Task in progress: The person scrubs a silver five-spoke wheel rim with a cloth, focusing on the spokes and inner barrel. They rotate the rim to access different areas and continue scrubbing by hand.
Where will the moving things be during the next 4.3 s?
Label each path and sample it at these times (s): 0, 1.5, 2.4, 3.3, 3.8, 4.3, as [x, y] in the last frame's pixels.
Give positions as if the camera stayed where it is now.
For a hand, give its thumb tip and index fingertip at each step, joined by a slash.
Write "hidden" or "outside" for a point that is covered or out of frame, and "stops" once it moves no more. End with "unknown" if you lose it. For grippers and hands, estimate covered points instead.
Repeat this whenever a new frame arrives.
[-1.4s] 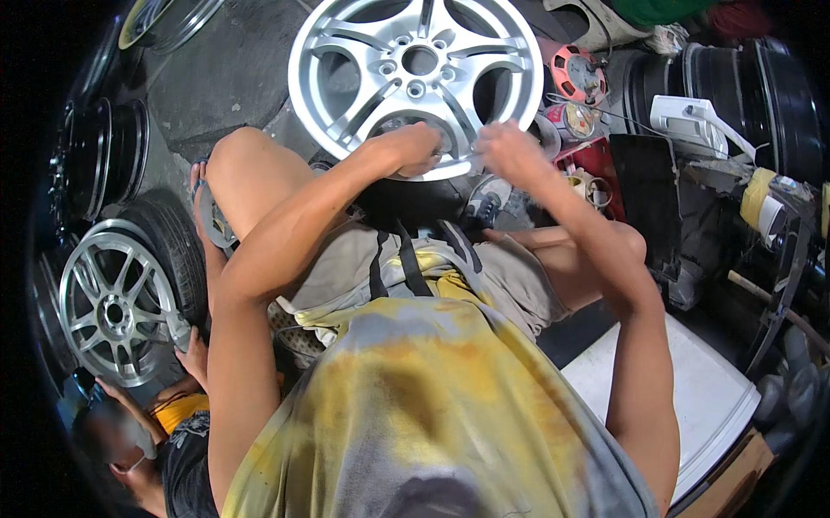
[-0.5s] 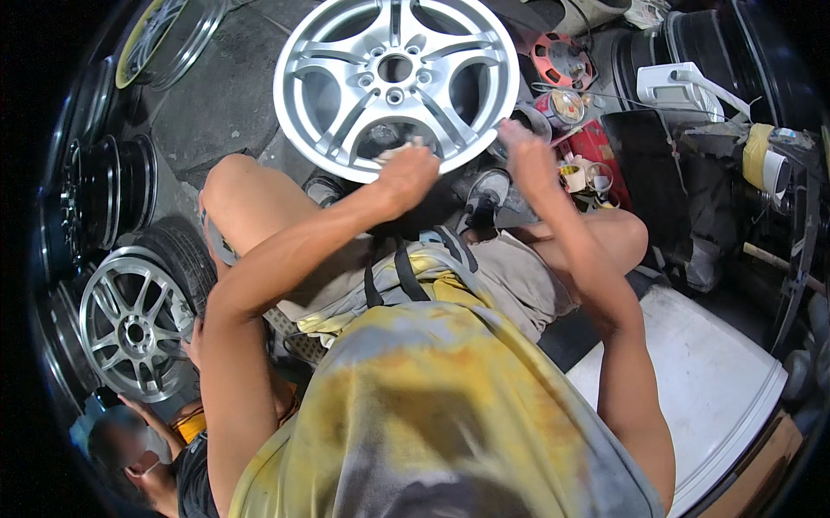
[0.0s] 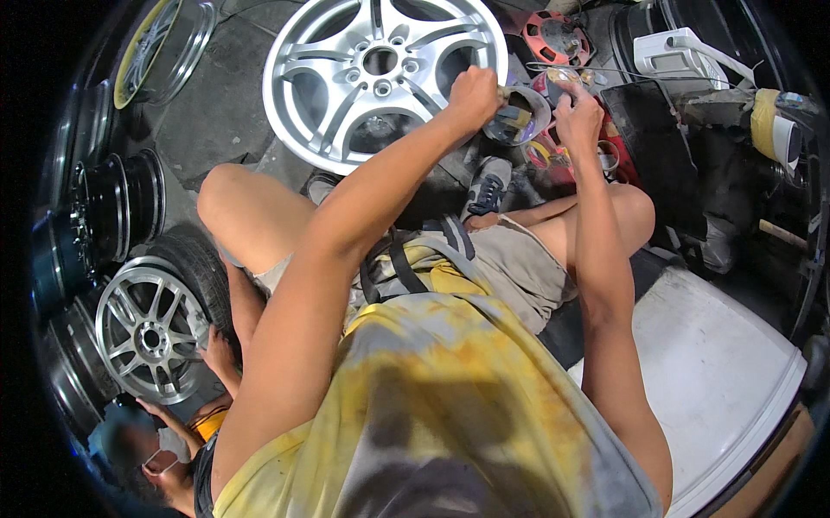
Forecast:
silver five-spoke wheel rim: [383, 65] [383, 65] [385, 62] [359, 65] stops
beige cloth: [501, 93] [385, 84] [328, 42] [294, 90] stops
left hand: [502, 99]/[488, 88] [374, 90]/[383, 72] [347, 48]/[320, 44] [318, 52]/[309, 82] [323, 53]/[313, 83] [327, 53]/[313, 86]
right hand: [567, 96]/[560, 83] [517, 96]/[523, 91] [507, 92]/[496, 106] [396, 116]/[391, 103] [415, 77]/[409, 67] [373, 62]/[369, 52]

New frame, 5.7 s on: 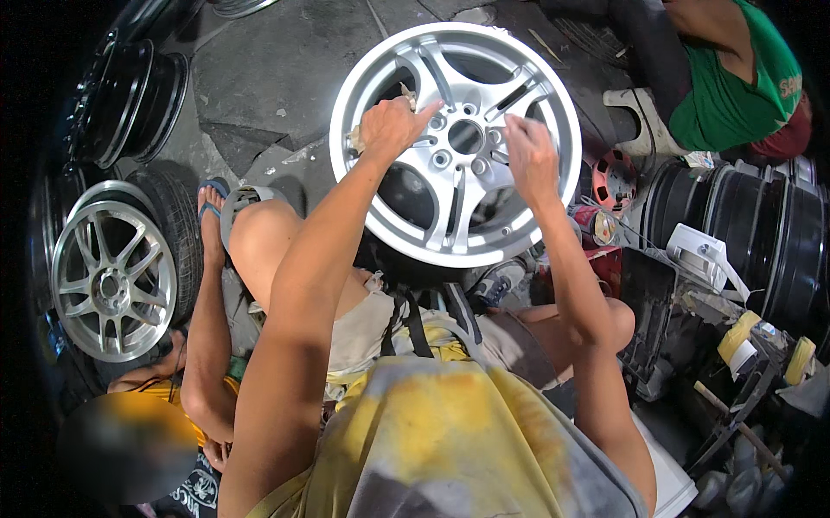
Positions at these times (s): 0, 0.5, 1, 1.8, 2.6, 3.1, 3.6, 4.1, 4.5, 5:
silver five-spoke wheel rim: [460, 140] [459, 141] [458, 141] [455, 141] [454, 141] [456, 142] [462, 138] [476, 155] [486, 160] [476, 149]
beige cloth: [379, 119] [379, 120] [377, 119] [378, 126] [369, 140] [370, 138] [365, 130] [487, 199] [493, 200] [485, 227]
small dark gray sandpaper piece: hidden hidden hidden hidden hidden hidden [602, 181] [572, 234] [569, 230] [552, 222]
left hand: [443, 106]/[401, 119] [441, 107]/[400, 118] [441, 106]/[399, 119] [434, 100]/[407, 119] [418, 93]/[411, 117] [417, 92]/[411, 118] [418, 87]/[404, 91] [495, 204]/[497, 195] [531, 220]/[508, 203] [482, 244]/[495, 226]
right hand: [505, 142]/[503, 125] [517, 87]/[520, 80] [504, 92]/[507, 84] [433, 62]/[431, 50] [422, 74]/[418, 64] [416, 70]/[415, 60] [598, 187]/[590, 183] [569, 237]/[576, 234] [563, 233]/[570, 226] [534, 225]/[535, 221]

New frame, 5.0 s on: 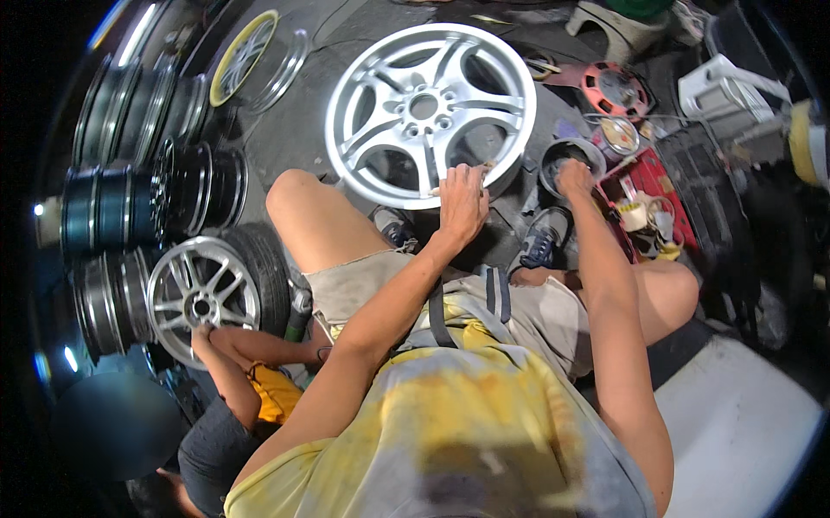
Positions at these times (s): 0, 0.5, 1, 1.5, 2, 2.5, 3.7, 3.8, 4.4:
beige cloth: [477, 174] [473, 176] [474, 182] [503, 151] [499, 150] [497, 149] [498, 149] [498, 152] [499, 143]
small dark gray sandpaper piece: [568, 156] [564, 162] [572, 169] [534, 143] hidden hidden [519, 142] [520, 142] [517, 156]
left hand: [484, 191]/[485, 168] [471, 208]/[479, 176] [483, 193]/[484, 173] [509, 164]/[510, 142] [501, 159]/[505, 142] stops
right hand: [565, 173]/[566, 171] [559, 166]/[567, 164] [570, 169]/[581, 170] [540, 146]/[536, 149] [528, 134]/[528, 124] [523, 138]/[523, 131] [516, 152]/[524, 137] [516, 152]/[524, 137] [519, 158]/[516, 156]

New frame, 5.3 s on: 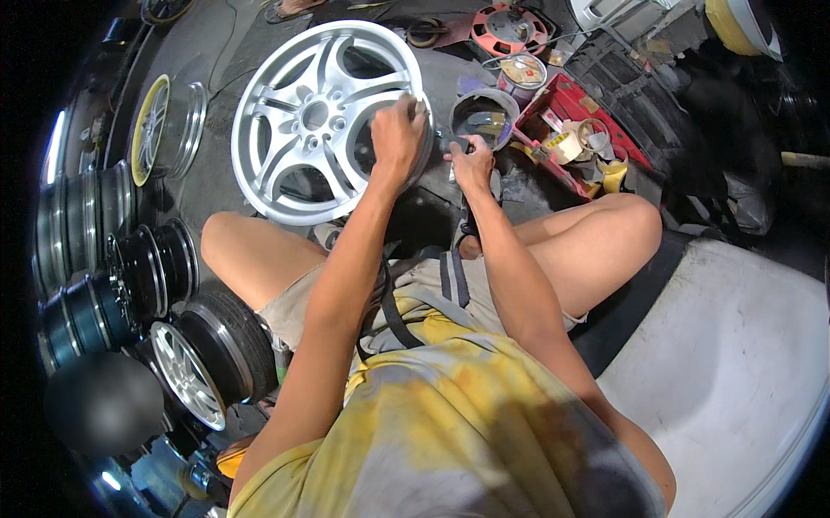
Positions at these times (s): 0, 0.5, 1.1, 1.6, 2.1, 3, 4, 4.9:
silver five-spoke wheel rim: [327, 120] [317, 123] [275, 130] [252, 111] [249, 107] [244, 114] [239, 99] [213, 121]
beige cloth: [414, 109] [359, 208] [286, 154] [182, 141] [181, 145] [182, 147] [173, 98] [202, 57]
small dark gray sandpaper piece: [456, 144] [437, 138] [323, 119] hidden hidden hidden [234, 74] hidden
left hand: [420, 111]/[412, 105] [399, 178]/[389, 157] [305, 149]/[294, 136] [197, 118]/[188, 123] [199, 119]/[189, 127] [200, 120]/[192, 127] [184, 91]/[176, 82] [156, 86]/[165, 70]
right hand: [451, 142]/[457, 145] [434, 132]/[435, 133] [331, 110]/[325, 111] [267, 40]/[264, 29] [237, 40]/[229, 28] [229, 58]/[218, 48] [222, 91]/[226, 79] [213, 50]/[199, 47]

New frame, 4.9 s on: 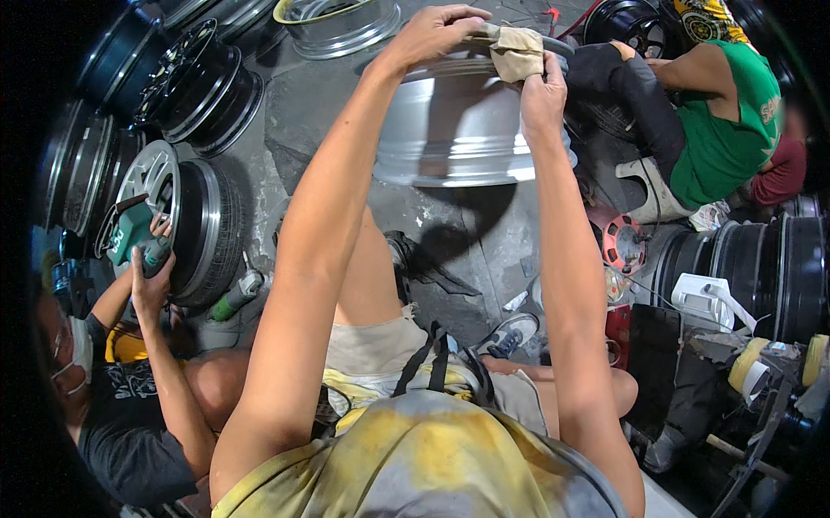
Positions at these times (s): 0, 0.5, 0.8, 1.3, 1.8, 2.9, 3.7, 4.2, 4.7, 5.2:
silver five-spoke wheel rim: [467, 111] [478, 124] [481, 131] [490, 119] [479, 117] [480, 124] [473, 125] [476, 129] [490, 132] [491, 126]
beige cloth: [516, 53] [589, 118] [573, 110] [447, 74] [563, 68] [573, 152] [477, 132] [455, 202] [430, 196] [566, 91]
left hand: [486, 21]/[492, 16] [492, 57]/[458, 60] [496, 65]/[460, 72] [461, 26]/[441, 49] [452, 45]/[424, 64] [493, 55]/[461, 64] [514, 48]/[497, 51] [514, 56]/[504, 55] [514, 58]/[495, 62] [496, 46]/[480, 57]
right hand: [528, 65]/[525, 45] [604, 111]/[600, 113] [578, 109]/[576, 105] [421, 108]/[421, 101] [562, 71]/[562, 73] [583, 162]/[576, 161] [498, 144]/[486, 126] [480, 215]/[470, 209] [446, 223]/[440, 216] [562, 115]/[559, 99]

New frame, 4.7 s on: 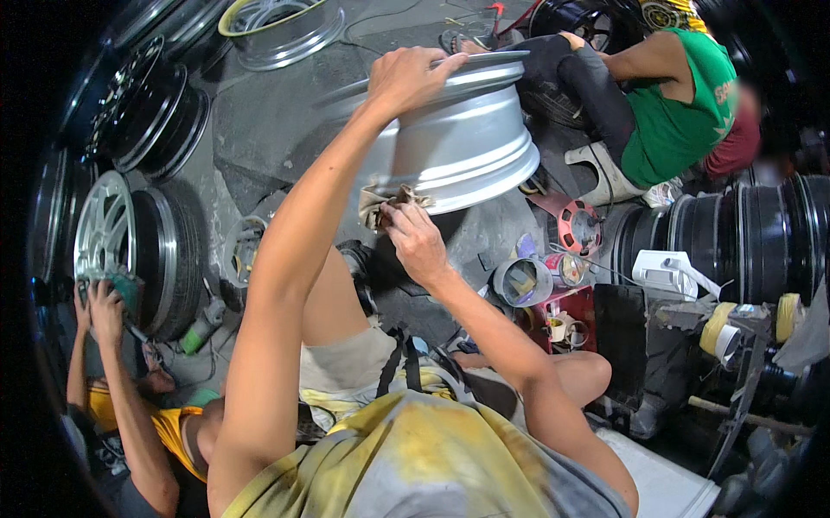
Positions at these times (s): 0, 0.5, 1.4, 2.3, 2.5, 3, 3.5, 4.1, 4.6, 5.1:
silver five-spoke wheel rim: [441, 136] [442, 129] [437, 141] [442, 110] [434, 100] [437, 106] [432, 106] [426, 141] [426, 114] [436, 102]
beige cloth: [385, 205] [514, 88] [511, 114] [516, 172] [510, 161] [509, 164] [509, 163] [503, 196] [504, 219] [475, 264]
left hand: [463, 61]/[443, 65] [446, 50]/[428, 61] [410, 69]/[384, 82] [463, 55]/[434, 32] [444, 82]/[416, 13] [447, 85]/[428, 15] [425, 38]/[415, 17] [416, 72]/[399, 63] [424, 65]/[401, 31] [437, 83]/[410, 10]
right hand: [403, 229]/[397, 223] [511, 113]/[507, 97] [521, 140]/[519, 130] [520, 193]/[518, 185] [516, 182]/[513, 175] [513, 182]/[510, 175] [512, 185]/[510, 175] [504, 220]/[504, 212] [516, 232]/[509, 233] [489, 266]/[485, 267]

